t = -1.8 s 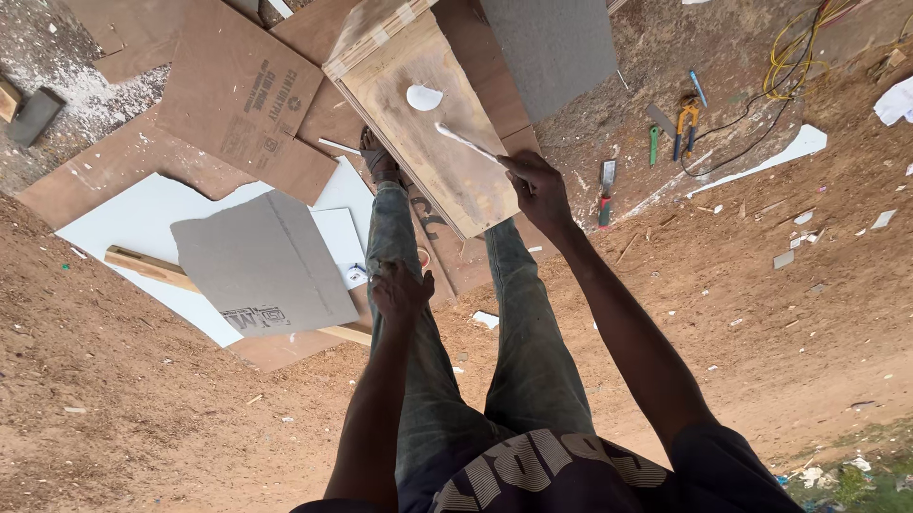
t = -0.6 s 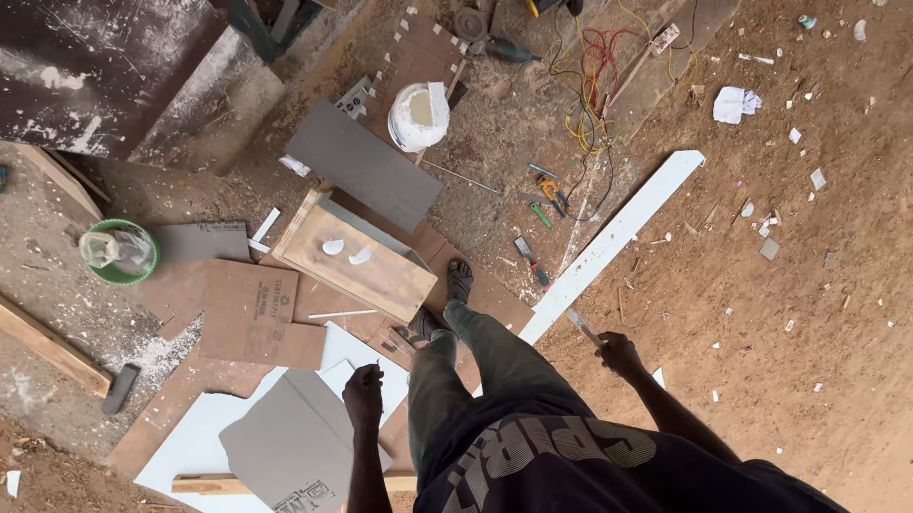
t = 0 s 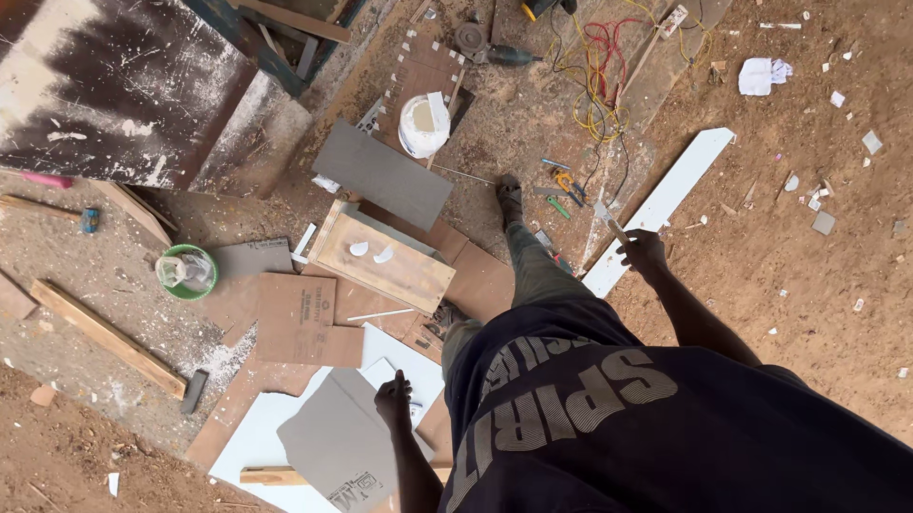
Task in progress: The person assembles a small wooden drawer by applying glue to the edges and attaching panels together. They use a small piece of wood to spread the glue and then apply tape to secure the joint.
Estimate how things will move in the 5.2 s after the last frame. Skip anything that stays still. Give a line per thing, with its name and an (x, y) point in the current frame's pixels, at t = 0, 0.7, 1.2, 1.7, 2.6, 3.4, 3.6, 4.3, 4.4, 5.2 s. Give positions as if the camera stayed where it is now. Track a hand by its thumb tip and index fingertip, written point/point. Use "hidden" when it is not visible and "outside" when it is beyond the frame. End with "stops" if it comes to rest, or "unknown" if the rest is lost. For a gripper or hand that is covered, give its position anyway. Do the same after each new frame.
long wooden glue stick: (613, 227) (452, 256) (337, 339) (287, 399) (159, 381) (141, 339) (152, 339) (276, 314) (283, 325) (308, 352)
left hand: (404, 366)/(407, 379) (393, 450)/(398, 451) outside outside outside outside (22, 435)/(38, 434) (51, 380)/(62, 380) (75, 363)/(83, 363) (87, 341)/(87, 332)
right hand: (623, 241)/(618, 234) (463, 267)/(462, 265) (353, 345)/(352, 337) (303, 399)/(301, 392) (171, 381)/(168, 373) (146, 346)/(149, 336) (157, 344)/(161, 336) (276, 333)/(282, 327) (284, 339)/(289, 333) (304, 362)/(309, 360)

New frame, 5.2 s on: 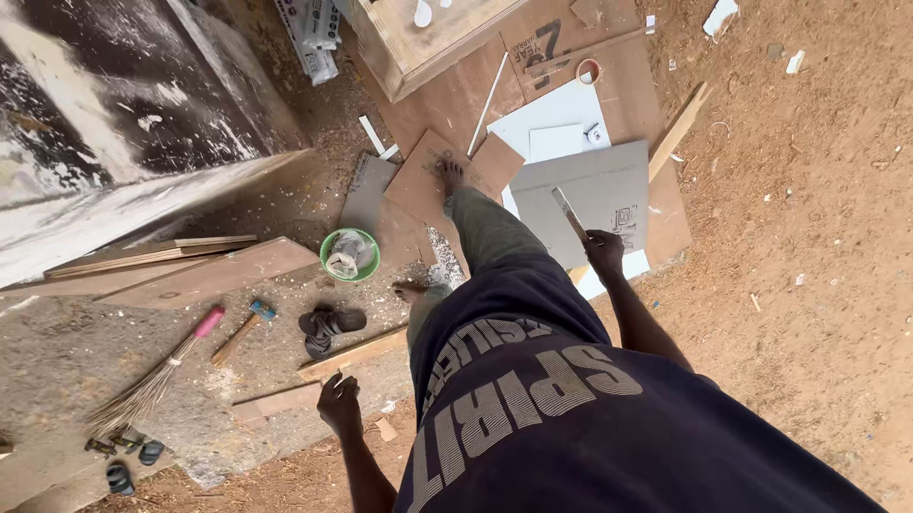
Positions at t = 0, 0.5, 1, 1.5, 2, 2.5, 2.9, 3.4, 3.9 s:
long wooden glue stick: (572, 218) (660, 136) (769, 16) (743, 7) outside outside outside outside outside
small wooden drawer: (435, 31) (435, 31) (435, 31) (435, 31) (435, 31) (435, 31) (428, 90) (441, 73) (428, 90)
left hand: (352, 373)/(342, 363) (423, 163)/(414, 167) (510, 94)/(504, 85) (504, 41)/(488, 36) (510, 116)/(506, 120) (480, 128)/(478, 131) (434, 119)/(434, 120) (442, 107)/(433, 105) (454, 129)/(439, 122)
right hand: (581, 234)/(581, 226) (661, 160)/(662, 152) (768, 42)/(769, 37) (741, 3)/outside outside outside outside outside outside

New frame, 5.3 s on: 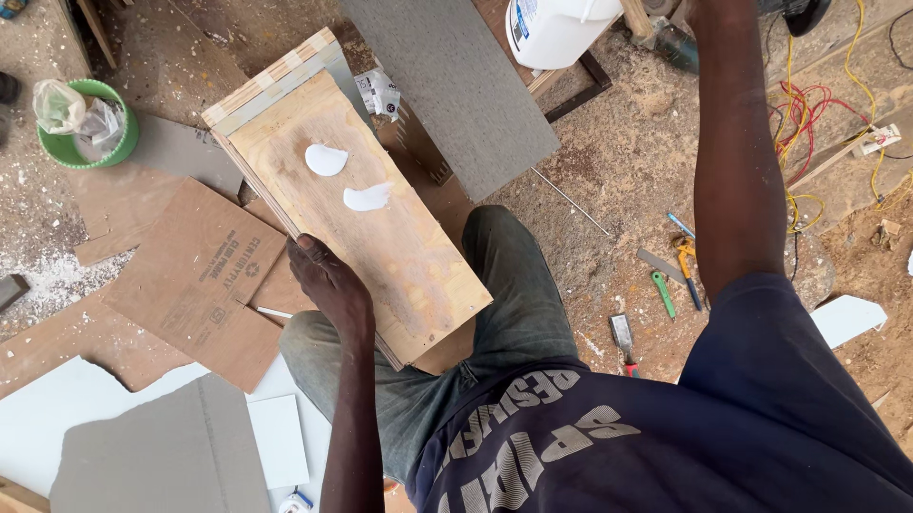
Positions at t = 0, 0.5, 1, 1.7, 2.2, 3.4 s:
small wooden drawer: (354, 207) (386, 201) (419, 170) (399, 177) (411, 175) (416, 169)
small flat glue spreader piece: hidden hidden (435, 96) (341, 230) hidden (372, 398)
left hand: (304, 237)/(315, 231) (305, 238)/(291, 232) (322, 213)/(306, 203) (282, 238)/(291, 216) (325, 316)/(334, 280) (354, 322)/(359, 292)

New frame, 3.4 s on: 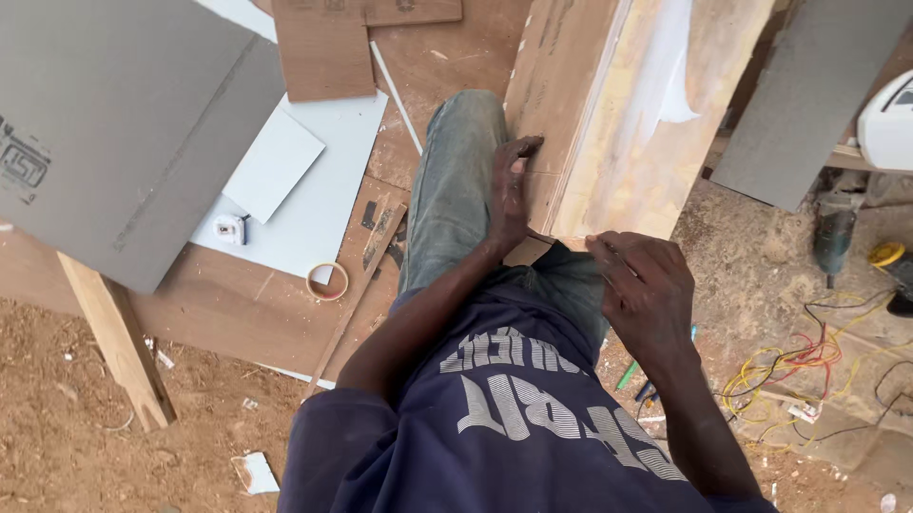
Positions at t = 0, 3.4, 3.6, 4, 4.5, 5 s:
small wooden drawer: (628, 100) (630, 114) (623, 127) (631, 127) stops
small flat glue spreader piece: (578, 244) hidden (676, 48) (613, 213) (609, 181) (571, 160)

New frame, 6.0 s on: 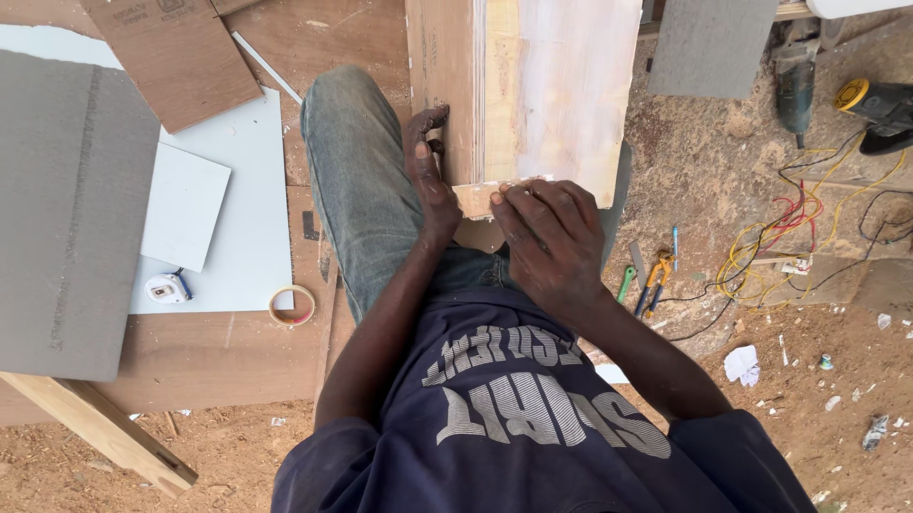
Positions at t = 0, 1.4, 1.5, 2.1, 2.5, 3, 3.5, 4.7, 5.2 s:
small wooden drawer: (535, 88) (538, 45) (538, 47) (537, 41) (549, 39) (554, 56) (565, 9) outside outside
small flat glue spreader piece: (482, 200) (617, 209) (642, 157) (616, 142) (636, 36) (625, 177) hidden hidden outside
left hand: (419, 147)/(441, 115) (429, 156)/(437, 97) (434, 163)/(440, 96) (436, 159)/(454, 101) (449, 151)/(463, 97) (450, 167)/(467, 109) (448, 161)/(464, 102) (448, 152)/(464, 105) (451, 154)/(467, 106)
right hand: (518, 235)/(502, 205) (625, 221)/(623, 207) (647, 173)/(649, 162) (617, 178)/(623, 153) (668, 65)/(668, 42) (648, 185)/(636, 169) unknown

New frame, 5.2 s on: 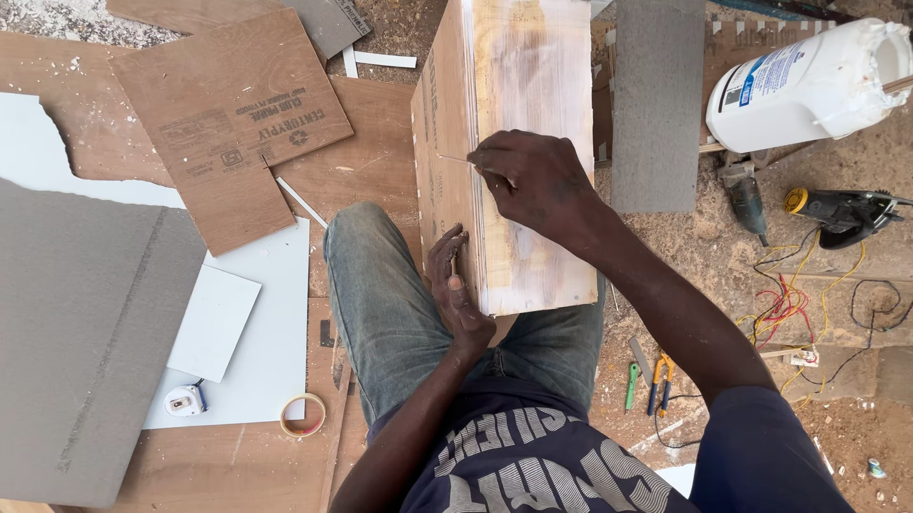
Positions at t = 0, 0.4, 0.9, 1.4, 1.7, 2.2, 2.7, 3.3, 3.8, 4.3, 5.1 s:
small wooden drawer: (516, 143) (510, 154) (511, 153) (512, 182) (514, 189) (493, 166) (503, 163) (503, 184) (512, 189) (509, 195) (517, 206)
small flat glue spreader piece: (459, 160) hidden hidden hidden (491, 305) (445, 174) (404, 215) (449, 222) (497, 271) (499, 298) (502, 344)
left hand: (454, 275)/(464, 236) (452, 286)/(462, 242) (445, 286)/(454, 243) (443, 287)/(456, 244) (415, 284)/(445, 246) (401, 286)/(431, 250) (421, 280)/(438, 256) (415, 283)/(441, 245) (423, 281)/(451, 246) (420, 276)/(450, 246) (414, 272)/(448, 243)
right hand: (496, 152)/(480, 135) outside (395, 34)/(382, 19) (497, 87)/(481, 68) (515, 333)/(500, 300) (463, 205)/(466, 179) (433, 255)/(438, 235) (483, 236)/(463, 217) (525, 297)/(504, 274) unknown

